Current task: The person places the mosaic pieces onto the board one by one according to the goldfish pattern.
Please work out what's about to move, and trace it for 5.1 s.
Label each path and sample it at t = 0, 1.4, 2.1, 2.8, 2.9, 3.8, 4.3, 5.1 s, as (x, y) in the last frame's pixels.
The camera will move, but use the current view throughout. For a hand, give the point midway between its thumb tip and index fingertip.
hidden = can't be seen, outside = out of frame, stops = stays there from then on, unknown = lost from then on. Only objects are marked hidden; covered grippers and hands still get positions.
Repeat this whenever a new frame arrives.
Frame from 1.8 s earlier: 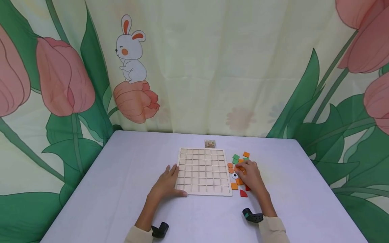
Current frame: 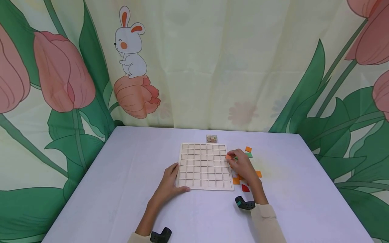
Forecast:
peach round mosaic piece: (229, 157) (192, 154) (185, 156) stops
right hand: (229, 157) (192, 154) (185, 156) (185, 156) (185, 157) (185, 156) (188, 156) (228, 153)

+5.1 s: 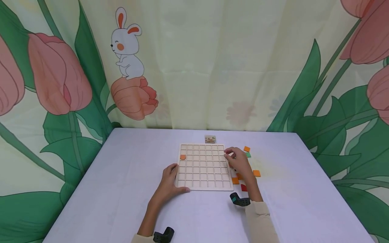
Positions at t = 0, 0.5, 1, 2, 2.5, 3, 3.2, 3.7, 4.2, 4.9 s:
peach round mosaic piece: (232, 165) (232, 165) (232, 166) (231, 162) (211, 165) (195, 169) (190, 169) (184, 169) stops
right hand: (226, 153) (233, 164) (234, 165) (232, 162) (213, 165) (196, 170) (192, 170) (185, 169) stops

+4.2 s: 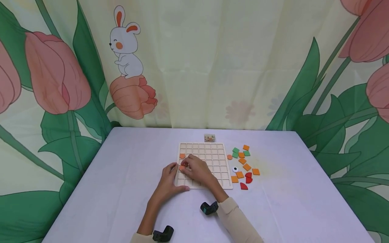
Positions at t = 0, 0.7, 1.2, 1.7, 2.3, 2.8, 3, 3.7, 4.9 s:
right hand: (183, 168) (182, 168) (183, 168) (184, 168) (209, 156) (229, 154) (231, 157) (231, 158) (226, 158)

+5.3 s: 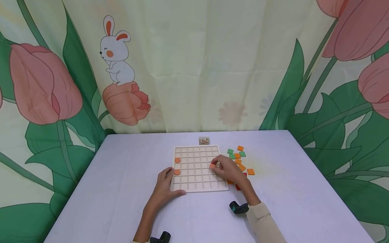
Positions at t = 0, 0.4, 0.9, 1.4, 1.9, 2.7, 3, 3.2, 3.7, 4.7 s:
peach round mosaic piece: (212, 167) (203, 170) (189, 177) (184, 178) stops
right hand: (213, 167) (203, 172) (190, 180) (184, 180) (184, 180) (184, 180) (184, 180) (184, 180) (191, 174) (230, 174)

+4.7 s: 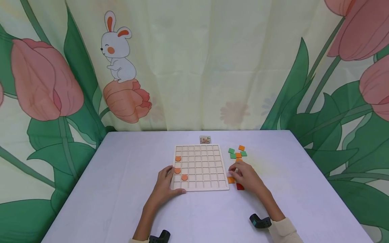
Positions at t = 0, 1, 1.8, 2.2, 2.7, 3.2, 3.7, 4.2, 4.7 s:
red quarter-circle mosaic piece: hidden (244, 175) (245, 173) (244, 170) (229, 164) (211, 162) (199, 162) (194, 160) (192, 158)
right hand: (231, 173) (247, 175) (247, 174) (246, 172) (231, 166) (213, 162) (201, 162) (196, 160) (194, 158)

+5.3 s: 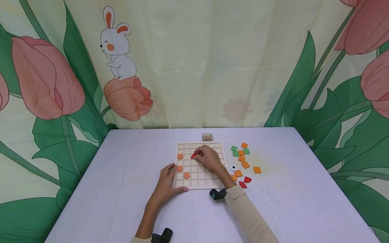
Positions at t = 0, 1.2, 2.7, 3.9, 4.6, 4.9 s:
orange square mosaic piece: (242, 159) (242, 159) (242, 159) (235, 157) (216, 162) (209, 161)
right hand: (196, 156) (205, 155) (244, 159) (237, 159) (216, 162) (210, 163)

